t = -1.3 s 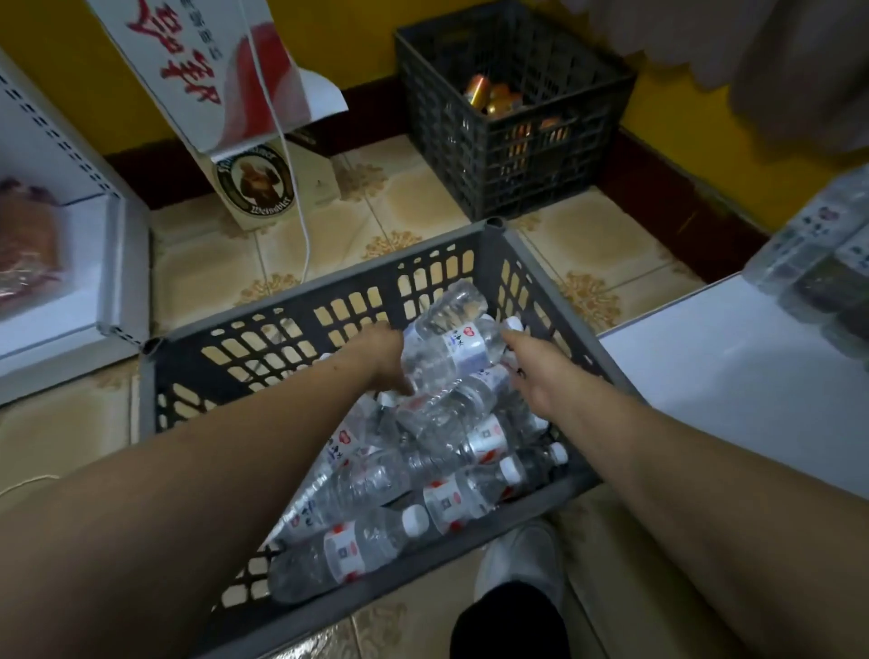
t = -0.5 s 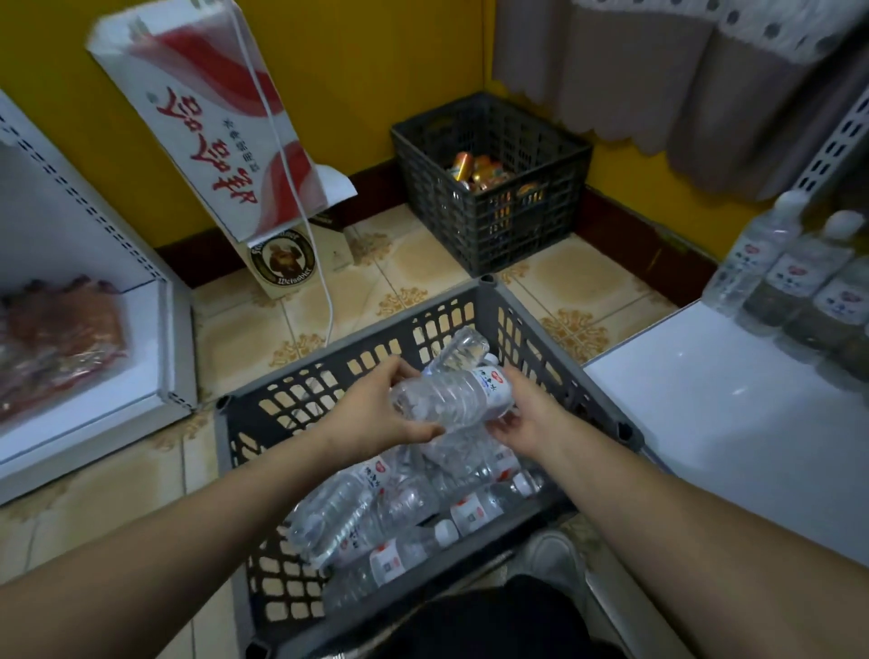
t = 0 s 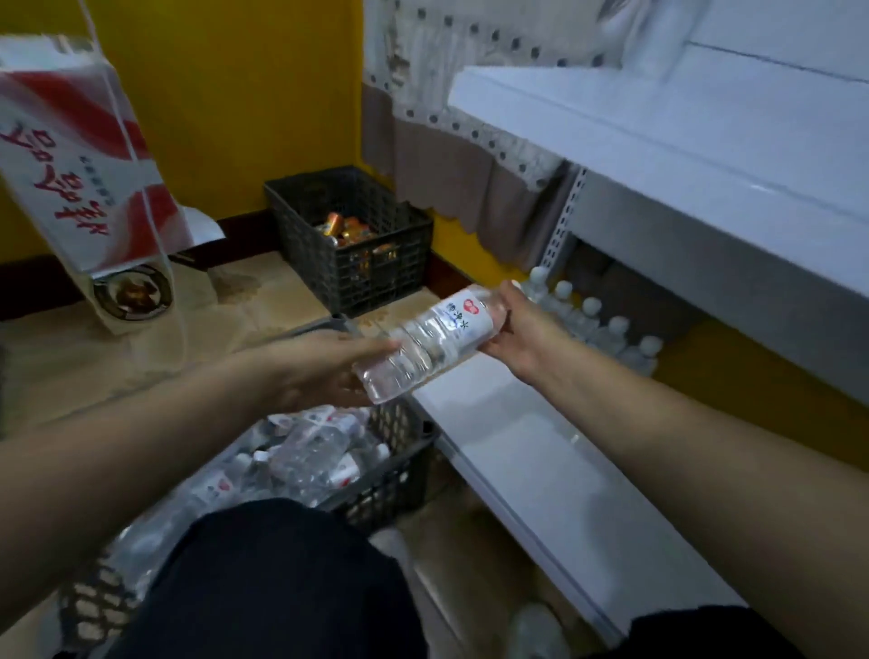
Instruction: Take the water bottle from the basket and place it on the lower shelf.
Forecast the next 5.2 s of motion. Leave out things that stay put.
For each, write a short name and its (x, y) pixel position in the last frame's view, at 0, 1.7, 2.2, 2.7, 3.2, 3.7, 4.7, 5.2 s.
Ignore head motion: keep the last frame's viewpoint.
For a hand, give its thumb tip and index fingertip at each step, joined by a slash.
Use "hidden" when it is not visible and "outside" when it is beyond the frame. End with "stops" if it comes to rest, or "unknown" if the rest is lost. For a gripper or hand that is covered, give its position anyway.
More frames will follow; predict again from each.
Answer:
clear water bottle with white cap: (434, 342) hidden hidden (664, 392) stops
clear water bottle with white cap: hidden hidden hidden hidden (302, 452) (315, 444) (333, 417) (481, 374)
left hand: (399, 347)/(402, 362) (618, 415)/(611, 377) (618, 420)/(614, 388) (600, 410)/(599, 379) (339, 402)/(335, 397) (294, 470)/(277, 450) (308, 435)/(304, 434) (441, 415)/(436, 352)

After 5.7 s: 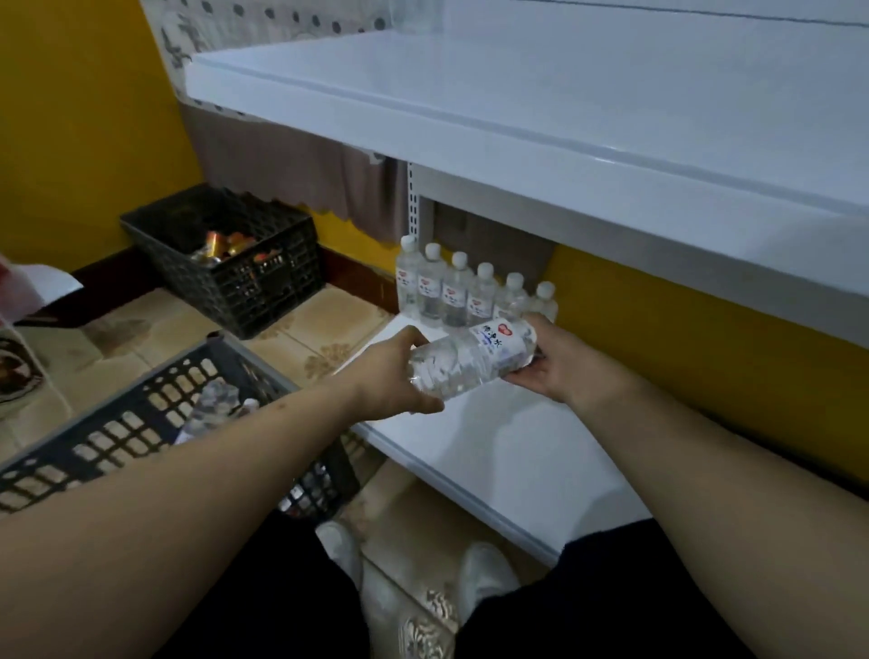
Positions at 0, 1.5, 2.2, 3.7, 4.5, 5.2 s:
clear water bottle with white cap: (474, 356) (555, 341) (554, 342) hidden hidden (561, 337)
clear water bottle with white cap: hidden hidden hidden (117, 504) (145, 475) (406, 333)
left hand: (444, 403)/(428, 349) (496, 351)/(496, 329) (489, 354)/(485, 334) (161, 480)/(157, 475) (108, 486)/(117, 502) (365, 402)/(363, 333)
right hand: (511, 314)/(501, 328) (562, 307)/(583, 301) (559, 313)/(586, 311) (208, 402)/(214, 384) (223, 427)/(227, 428) (471, 282)/(448, 303)

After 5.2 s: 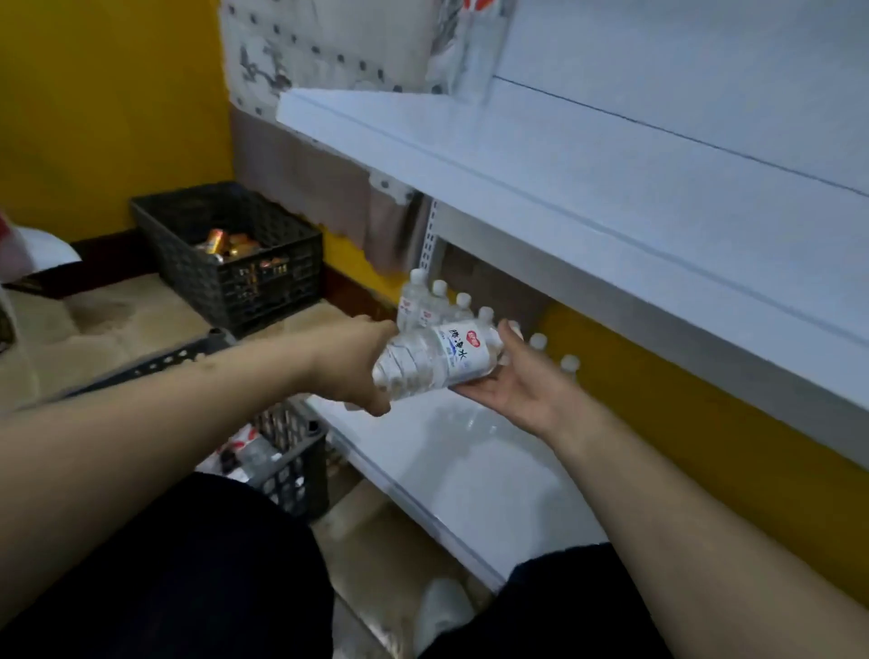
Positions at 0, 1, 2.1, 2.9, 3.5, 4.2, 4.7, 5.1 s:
clear water bottle with white cap: (437, 359) (569, 425) (558, 407) (582, 394) stops
clear water bottle with white cap: hidden hidden hidden hidden hidden (58, 543) (53, 542) (167, 446)
left hand: (389, 416)/(391, 352) (545, 464)/(533, 452) (487, 440)/(493, 419) (518, 440)/(517, 412) (378, 376)/(383, 346) (55, 558)/(18, 545) (89, 566)/(17, 566) (157, 486)/(137, 470)
right hand: (494, 323)/(468, 338) (599, 381)/(605, 387) (583, 379)/(597, 377) (576, 364)/(604, 355) (410, 303)/(417, 284) (188, 446)/(193, 426) (188, 465)/(194, 446) (216, 389)/(209, 411)

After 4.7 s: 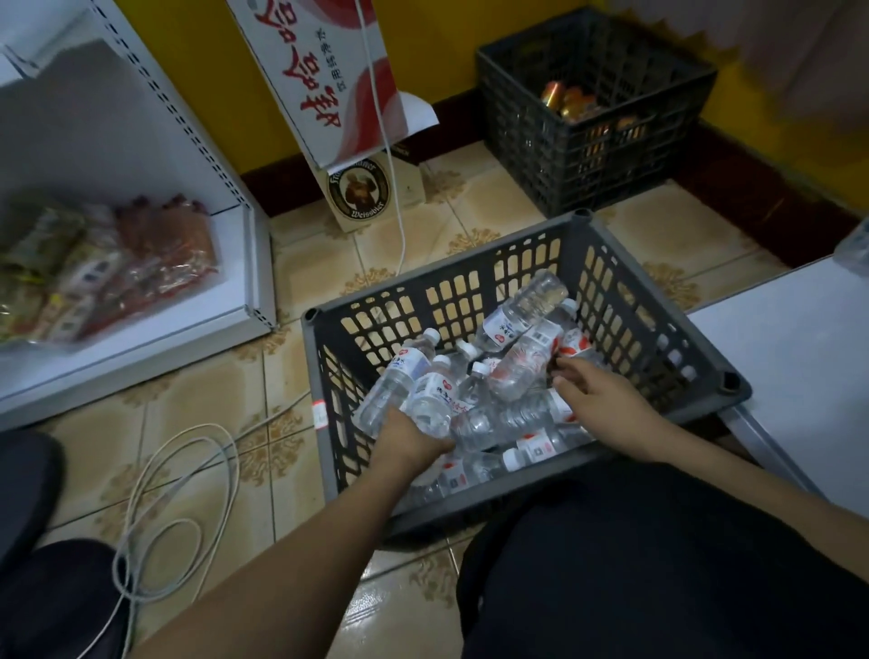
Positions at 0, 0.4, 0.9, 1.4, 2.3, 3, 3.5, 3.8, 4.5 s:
clear water bottle with white cap: (429, 404) (558, 363) outside hidden outside outside outside outside outside
left hand: (455, 439)/(405, 411) (557, 416)/(514, 374) outside outside outside outside outside outside outside
right hand: (555, 379)/(554, 355) (626, 303)/(604, 328) outside unknown

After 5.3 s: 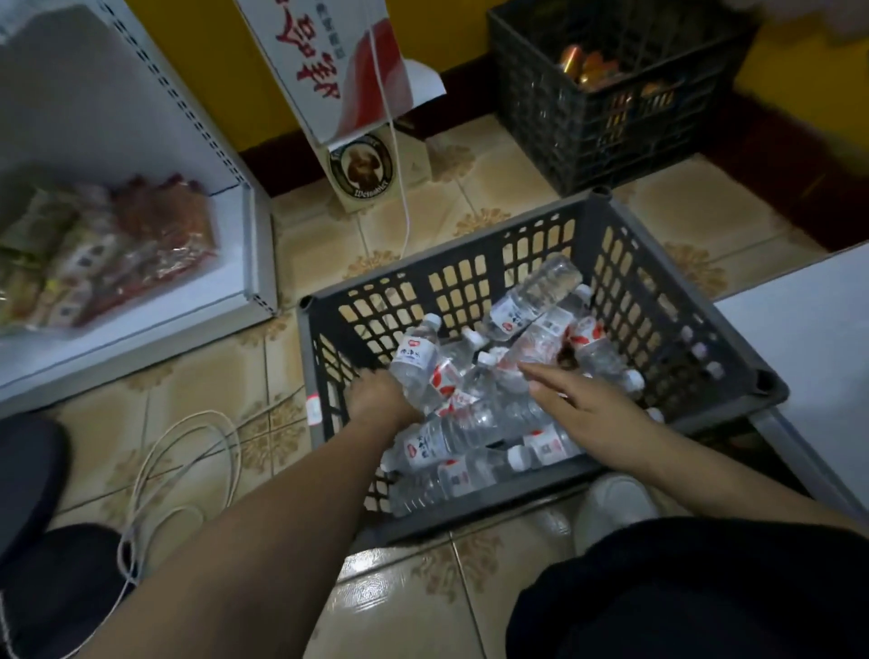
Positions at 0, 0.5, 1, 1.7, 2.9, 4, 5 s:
clear water bottle with white cap: (411, 364) (667, 331) outside hidden outside hidden hidden
left hand: (426, 410)/(380, 381) (640, 421)/(602, 355) outside unknown
right hand: (527, 380)/(512, 357) (746, 258)/(701, 289) outside unknown

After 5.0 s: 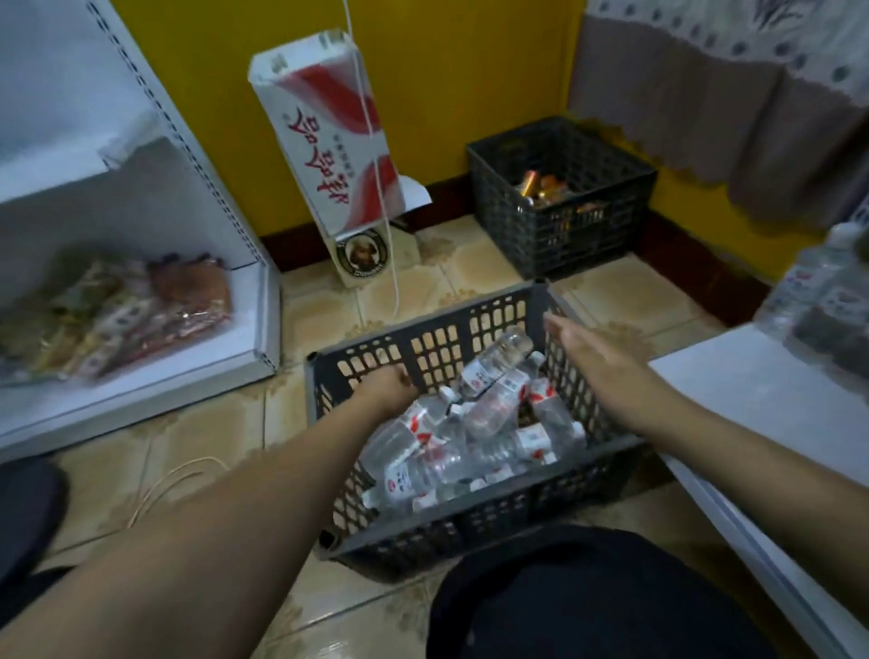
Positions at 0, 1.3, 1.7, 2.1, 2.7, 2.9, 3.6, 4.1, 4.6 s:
clear water bottle with white cap: (492, 364) (494, 357) (493, 359) (495, 358) (519, 362) (556, 350) outside outside outside
left hand: (417, 390)/(408, 395) (498, 379)/(459, 374) (484, 376)/(460, 358) (501, 391)/(464, 378) (499, 385)/(517, 337) (528, 368)/(569, 315) outside outside outside
right hand: (561, 323)/(538, 309) (503, 389)/(522, 370) (505, 392)/(524, 373) (509, 394)/(528, 377) (510, 384)/(551, 337) (537, 395)/(567, 324) outside outside outside

